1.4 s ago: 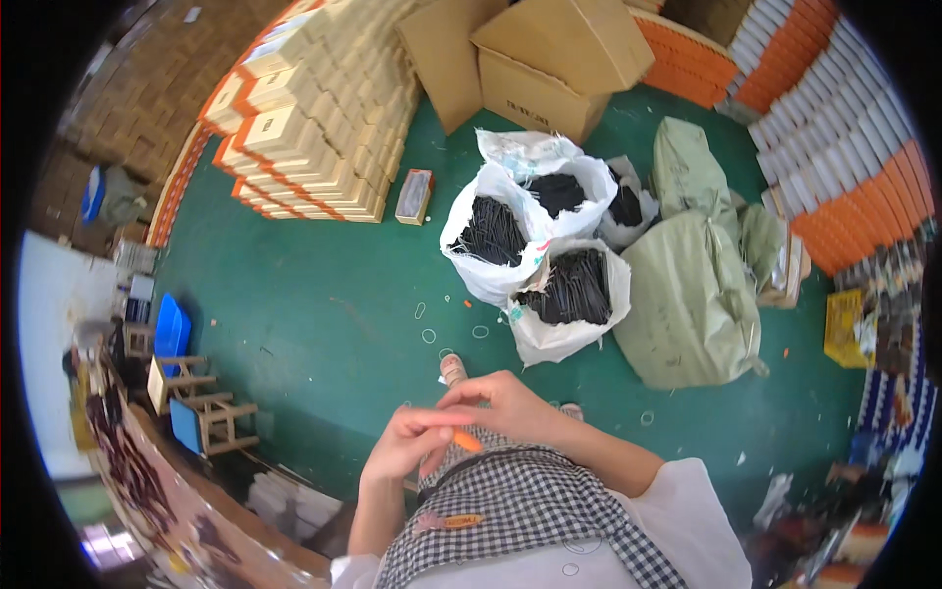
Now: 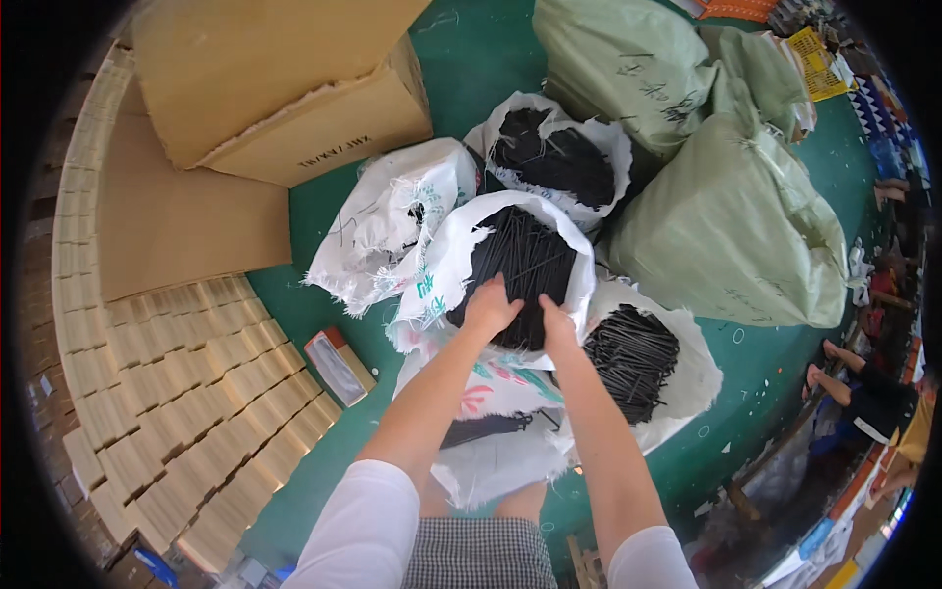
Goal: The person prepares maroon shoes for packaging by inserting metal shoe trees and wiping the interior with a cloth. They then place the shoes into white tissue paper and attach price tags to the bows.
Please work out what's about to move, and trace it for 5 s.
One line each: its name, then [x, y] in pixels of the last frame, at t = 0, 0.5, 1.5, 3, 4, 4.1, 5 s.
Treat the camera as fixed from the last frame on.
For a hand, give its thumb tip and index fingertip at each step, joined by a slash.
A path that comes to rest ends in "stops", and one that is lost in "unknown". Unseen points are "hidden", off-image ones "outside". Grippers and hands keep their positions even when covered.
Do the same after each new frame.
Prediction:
bundle of black shoe support rods: [518, 277] [540, 286] [546, 295] outside outside outside outside
left hand: [520, 303]/[496, 274] [517, 308]/[486, 277] [535, 295]/[514, 267] outside outside outside outside
right hand: [540, 295]/[554, 304] [544, 303]/[562, 310] [546, 292]/[553, 308] outside outside outside outside

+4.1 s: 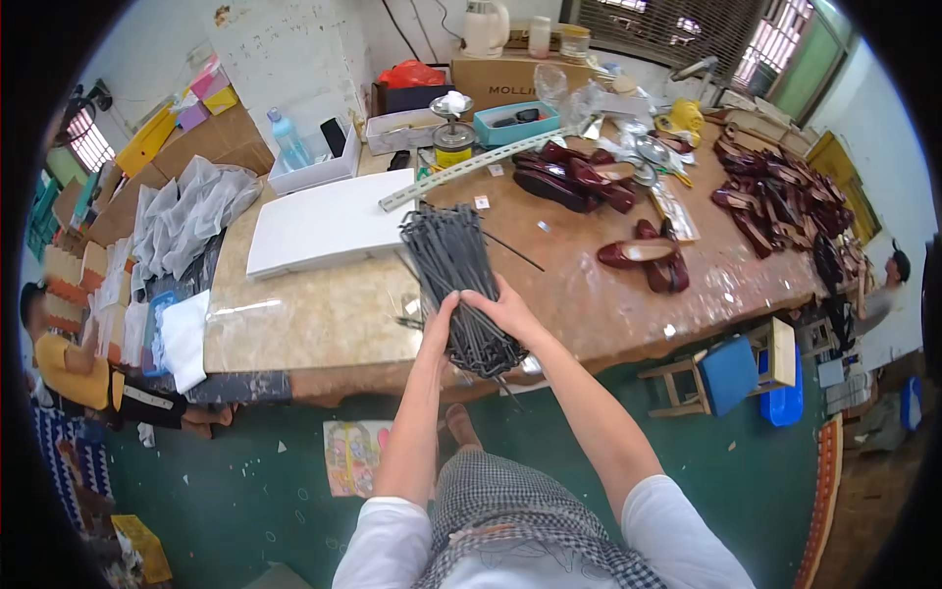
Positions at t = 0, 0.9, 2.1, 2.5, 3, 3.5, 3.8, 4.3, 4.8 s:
bundle of black shoe support rods: [459, 287] [465, 266] stops
maroon flat shoe: hidden [590, 191] [527, 163] [356, 282] [302, 328] stops
maroon flat shoe with tag: [636, 252] [633, 249] [564, 254] [553, 268] [319, 301] stops
maroon flat shoe with tag: hidden hidden [513, 233] [513, 233] [513, 233] [513, 251] [364, 305] [325, 299] [325, 299]
maroon flat shoe: hidden hidden [572, 193] [545, 206] stops
white tissue paper sheet: hidden hidden hidden hidden hidden hidden hidden [337, 225] [307, 290]
left hand: [451, 298]/[461, 300] [492, 358]/[491, 348] [510, 192]/[510, 185] [364, 329]/[356, 323] [326, 369]/[319, 367] [329, 367]/[317, 342] [322, 316]/[314, 316] [344, 231]/[344, 215] [312, 331]/[315, 324]
right hand: [466, 301]/[483, 278] [664, 255]/[669, 257] [571, 239]/[570, 222] [579, 266]/[580, 255] [384, 317]/[387, 313] [521, 249]/[528, 246] [378, 356]/[377, 347] [355, 351]/[368, 320] [350, 327]/[369, 310]

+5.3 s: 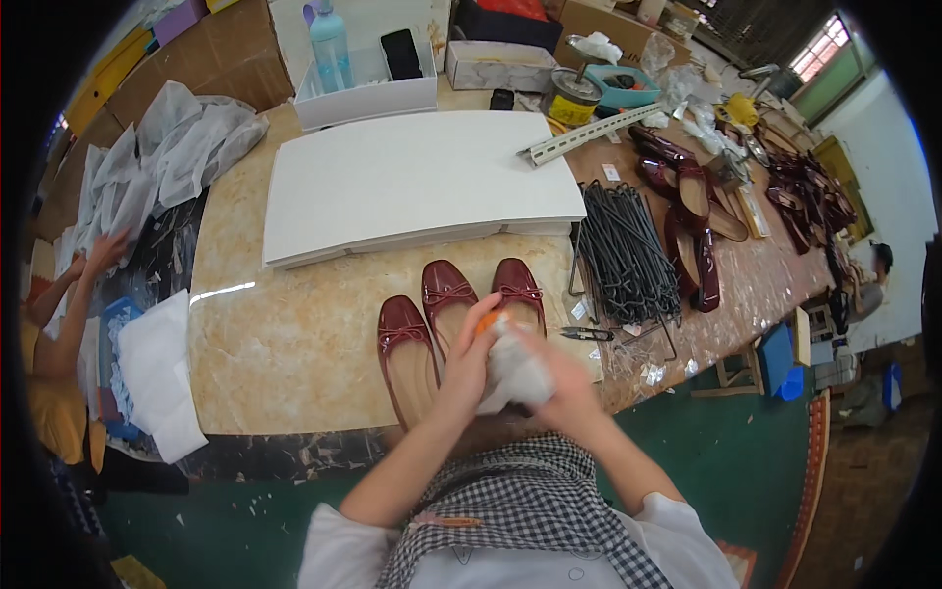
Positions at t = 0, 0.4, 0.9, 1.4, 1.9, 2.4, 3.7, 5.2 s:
maroon flat shoe with tag: [518, 294] [520, 312] [513, 314] stops
white tissue paper sheet: [514, 368] [515, 332] [501, 308] [507, 299] stops
white tissue paper sheet: hidden hidden hidden [431, 177] [551, 301] [476, 326] hidden [458, 302]
white tissue paper sheet: hidden hidden hidden hidden hidden hidden [497, 281] [383, 334]
left hand: [495, 326]/[503, 305] [559, 420]/[534, 373] [553, 401]/[529, 361] [436, 208]/[421, 167] [534, 400]/[530, 385] [442, 334]/[434, 305] [494, 292]/[482, 286] [440, 411]/[431, 403]
right hand: [517, 388]/[520, 344] [518, 329]/[513, 309] [512, 302]/[515, 262] [542, 326]/[554, 280] [539, 314]/[521, 299] [485, 351]/[477, 299] [544, 299]/[528, 280] [393, 310]/[382, 282]

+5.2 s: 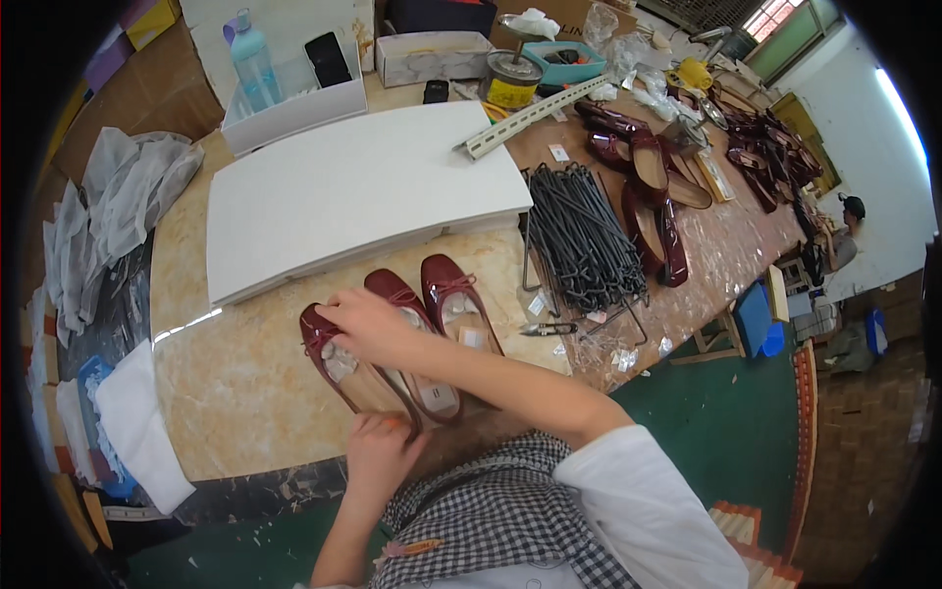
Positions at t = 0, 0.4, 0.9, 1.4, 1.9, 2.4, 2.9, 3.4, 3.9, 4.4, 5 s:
maroon flat shoe: [358, 374] [354, 371] [358, 329] [358, 345] [297, 387] stops
maroon flat shoe with tag: [412, 346] [412, 346] [412, 346] [412, 346] [412, 346] [377, 341] [353, 335] [360, 342] [333, 374] stops
maroon flat shoe with tag: [461, 312] [461, 312] [461, 312] [461, 312] [461, 312] [461, 312] [461, 312] [461, 312] [473, 329] [428, 344] [385, 331]
white tissue paper sheet: [340, 358] [292, 357] stops
black shoe support rod: hidden hidden [410, 327] [359, 323] [292, 392] stops
black shoe support rod: hidden hidden hidden hidden hidden hidden [385, 331] [366, 334] [337, 380] stops
left hand: [408, 431]/[397, 424] [331, 405]/[317, 377] [339, 357]/[358, 332] [342, 386]/[360, 349] [333, 383]/[301, 362] [347, 358]/[400, 340] [328, 366]/[355, 332] [337, 389]/[368, 355] [451, 357]/[431, 321] [393, 362]/[444, 351] [358, 361]/[374, 333]
right hand: [345, 333]/[329, 305] [574, 235]/[578, 240] [467, 371]/[445, 330] [389, 375]/[378, 338] [528, 239]/[540, 234] [480, 330]/[475, 276] [429, 379]/[408, 344] [391, 378]/[381, 344] [557, 257]/[575, 245] [589, 228]/[601, 232] [455, 377]/[438, 350]

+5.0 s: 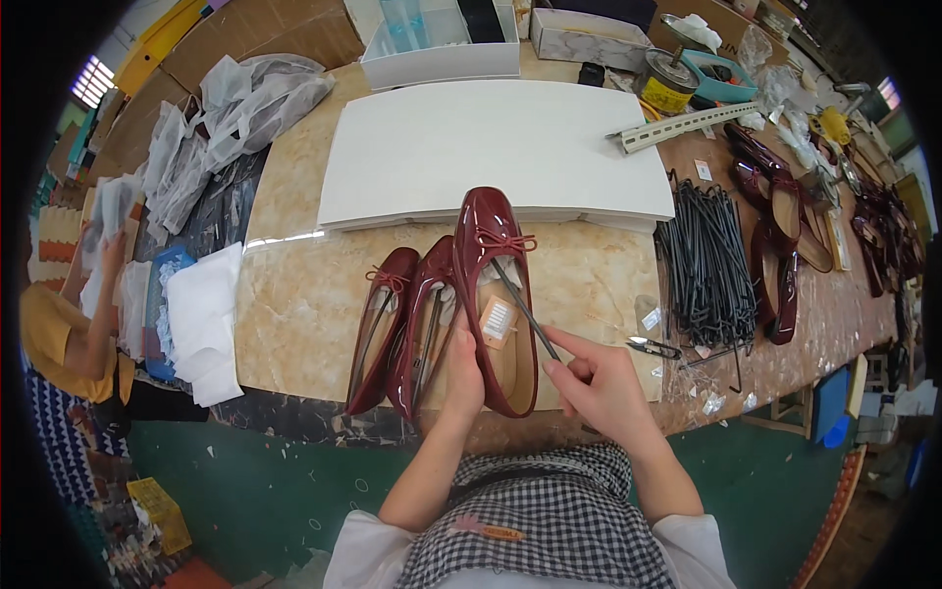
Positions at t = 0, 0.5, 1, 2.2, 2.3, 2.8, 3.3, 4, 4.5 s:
maroon flat shoe: [381, 328] [381, 328] [389, 289] [249, 233] stops
maroon flat shoe with tag: [424, 327] [424, 327] [421, 294] hidden hidden [278, 231] stops
maroon flat shoe with tag: [496, 302] [487, 312] [467, 331] hidden hidden [313, 235] stops
maroon flat shoe: [784, 209] [784, 209] [784, 209] [780, 206] [791, 206] [566, 248] [495, 325] stops
maroon flat shoe with tag: hidden hidden hidden [801, 295] [802, 300] [846, 301] [563, 307] [587, 286] [587, 286]
maroon flat shoe with tag: hidden hidden hidden [785, 325] [784, 326] [811, 315] [612, 321] [611, 298] [600, 312]
white tissue paper sheet: hidden hidden hidden hidden hidden hidden hidden [606, 404] [654, 333]
black shoe support rod: [525, 311] [506, 302] [446, 330] hidden hidden hidden hidden hidden hidden
left hand: [457, 323]/[479, 299] [476, 354]/[485, 314] [407, 345]/[400, 304] [774, 259]/[775, 233] [783, 255]/[780, 232] [550, 361]/[549, 325] [534, 197]/[516, 154] [604, 386]/[594, 375] [640, 384]/[628, 347]
right hand: [552, 367]/[543, 336] [517, 357]/[521, 324] [618, 356]/[615, 326] [755, 334]/[756, 349] [756, 333]/[756, 349] [766, 314]/[762, 334] [553, 406]/[563, 352] [599, 386]/[600, 333] [662, 335]/[660, 314]

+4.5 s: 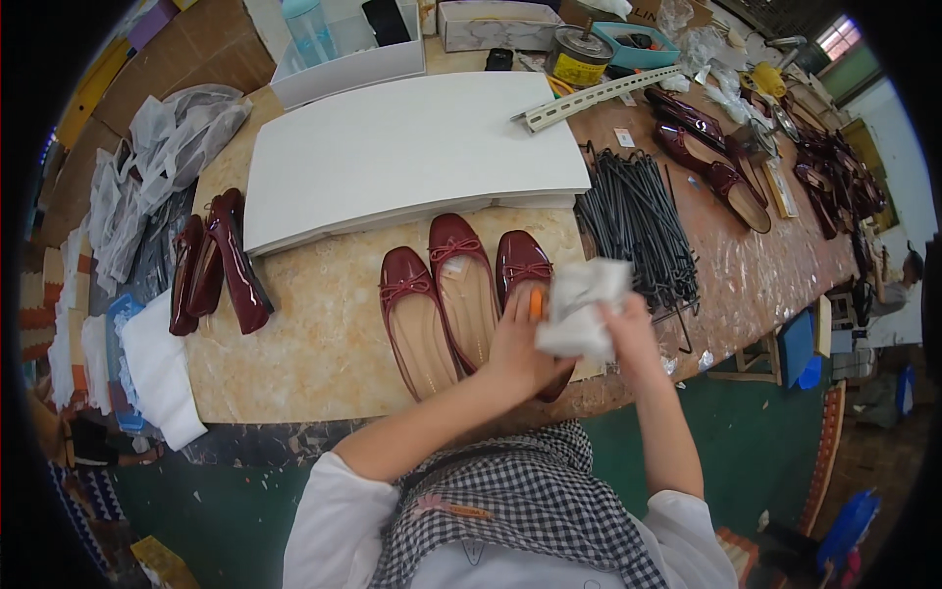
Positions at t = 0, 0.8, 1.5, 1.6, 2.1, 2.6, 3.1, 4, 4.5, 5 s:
maroon flat shoe with tag: [464, 290] [464, 290] [464, 290] [464, 290] [464, 290] [452, 289] [447, 275] [441, 249] stops
maroon flat shoe with tag: [527, 294] [543, 335] [525, 303] stops
white tissue paper sheet: [583, 308] [550, 298] [522, 290] stops
white tissue paper sheet: hidden hidden [380, 150] [411, 148] [484, 330] [558, 281] [448, 272] hidden hidden [449, 261]
white tissue paper sheet: hidden hidden hidden hidden hidden hidden hidden [498, 295] [451, 287] [404, 311]
left hand: [579, 360]/[561, 325] [531, 287]/[527, 230] [401, 162]/[393, 136] [450, 194]/[438, 185] [486, 312]/[482, 274] [511, 314]/[475, 285] [532, 383]/[493, 336] [510, 332]/[514, 315] [402, 321]/[411, 300] [479, 406]/[463, 404]
right hand: [592, 308]/[588, 287] [550, 293]/[555, 257] [543, 324]/[559, 262] [558, 316]/[573, 261] [521, 347]/[525, 279] [568, 273]/[564, 255] [461, 277]/[455, 258] [549, 290]/[539, 272] [450, 316]/[435, 273] [410, 310]/[402, 273]

